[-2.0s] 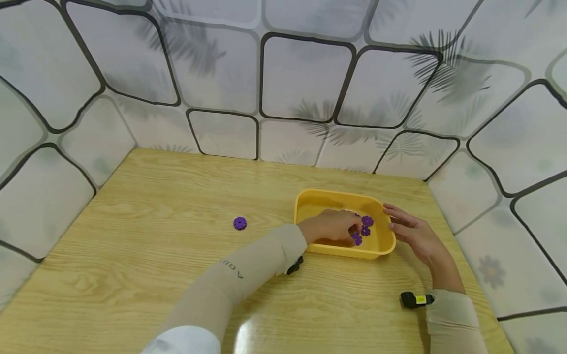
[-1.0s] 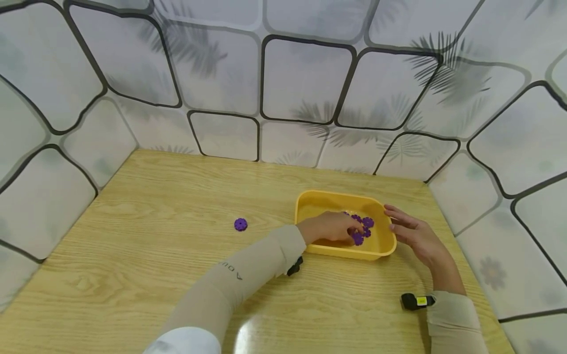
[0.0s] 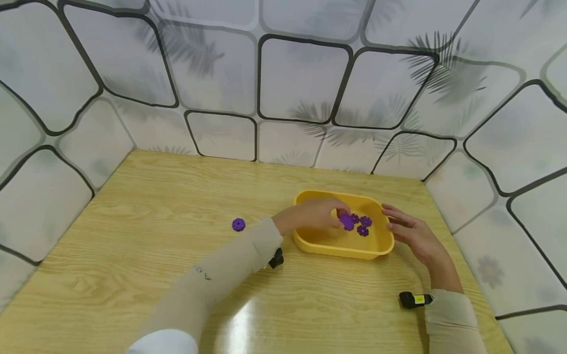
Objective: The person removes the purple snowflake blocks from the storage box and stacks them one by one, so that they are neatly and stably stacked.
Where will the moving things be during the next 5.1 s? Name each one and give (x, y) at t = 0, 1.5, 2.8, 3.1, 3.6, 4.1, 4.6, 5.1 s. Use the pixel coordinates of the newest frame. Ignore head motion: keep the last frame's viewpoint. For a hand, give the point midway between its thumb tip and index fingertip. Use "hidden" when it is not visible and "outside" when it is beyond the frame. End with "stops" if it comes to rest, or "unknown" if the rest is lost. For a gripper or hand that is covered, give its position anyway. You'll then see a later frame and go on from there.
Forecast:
purple snowflake block: (346, 220) (239, 219) (239, 224) stops
left hand: (346, 222) (241, 221) (274, 203) (314, 204) (348, 218) (351, 229) stops

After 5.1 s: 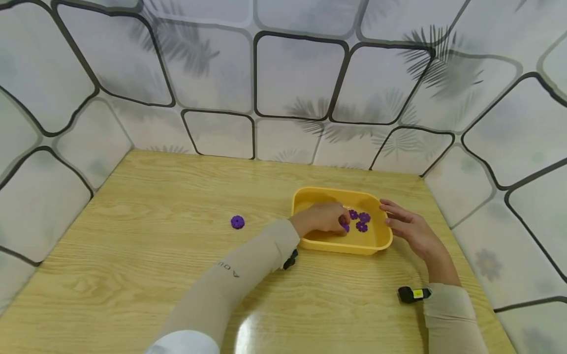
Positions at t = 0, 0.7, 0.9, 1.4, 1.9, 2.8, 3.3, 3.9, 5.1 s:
purple snowflake block: (346, 227) (340, 212) (329, 208) (291, 203) (251, 211) (237, 220) stops
left hand: (348, 229) (342, 216) (334, 212) (295, 206) (254, 212) (241, 222) (248, 211) (306, 197) (343, 214)

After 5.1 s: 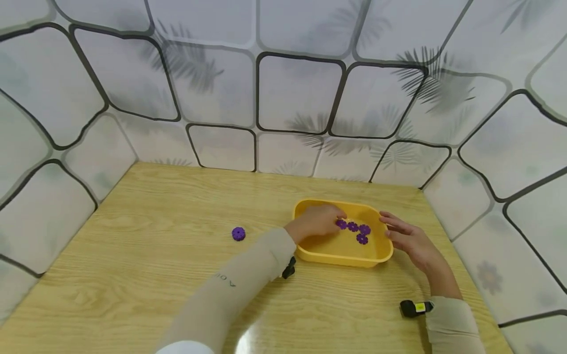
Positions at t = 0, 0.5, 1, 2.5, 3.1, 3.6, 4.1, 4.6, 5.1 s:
purple snowflake block: (341, 224) (339, 227) (339, 229) (341, 229) (326, 215) (279, 216) (240, 228) stops
left hand: (343, 224) (342, 229) (341, 231) (345, 233) (329, 219) (284, 219) (244, 230) stops

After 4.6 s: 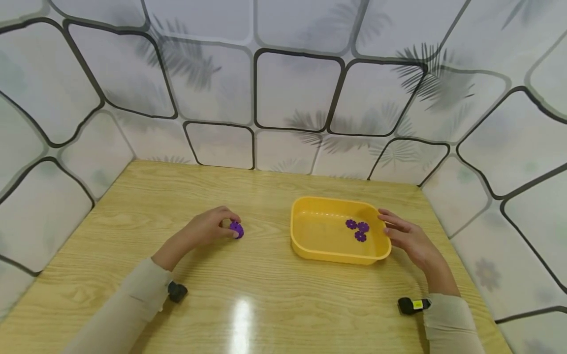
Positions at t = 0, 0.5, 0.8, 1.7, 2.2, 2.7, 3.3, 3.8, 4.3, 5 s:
purple snowflake block: (351, 224) (351, 224) (351, 224) (351, 224) (351, 224) (351, 224) (350, 229) (349, 232) (349, 226) (319, 202)
left hand: (239, 229) (241, 230) (241, 228) (332, 216) (351, 221) (352, 226) (352, 230) (351, 232) (352, 227) (322, 203)

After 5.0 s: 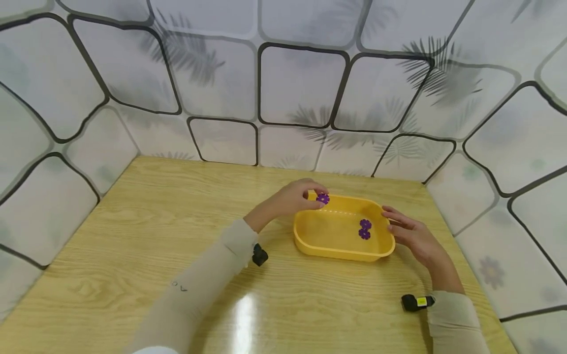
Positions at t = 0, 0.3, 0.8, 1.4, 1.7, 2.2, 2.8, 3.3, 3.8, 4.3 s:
purple snowflake block: (322, 199) (296, 201) (248, 215) (238, 222) stops
left hand: (325, 200) (298, 202) (253, 217) (242, 224) (243, 224) (259, 211) (342, 209) (365, 225) (366, 232) (368, 233)

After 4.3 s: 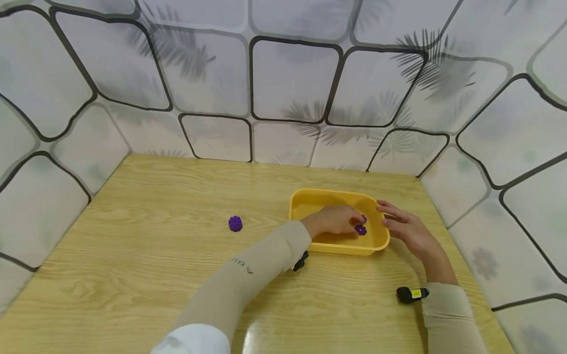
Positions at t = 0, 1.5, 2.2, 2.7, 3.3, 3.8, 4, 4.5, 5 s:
purple snowflake block: (361, 230) (359, 232) (359, 233) (361, 226) (340, 204) (290, 198) (271, 199) (234, 213) (232, 220)
left hand: (363, 229) (360, 231) (360, 233) (362, 226) (341, 205) (292, 199) (272, 200) (235, 213) (234, 219)

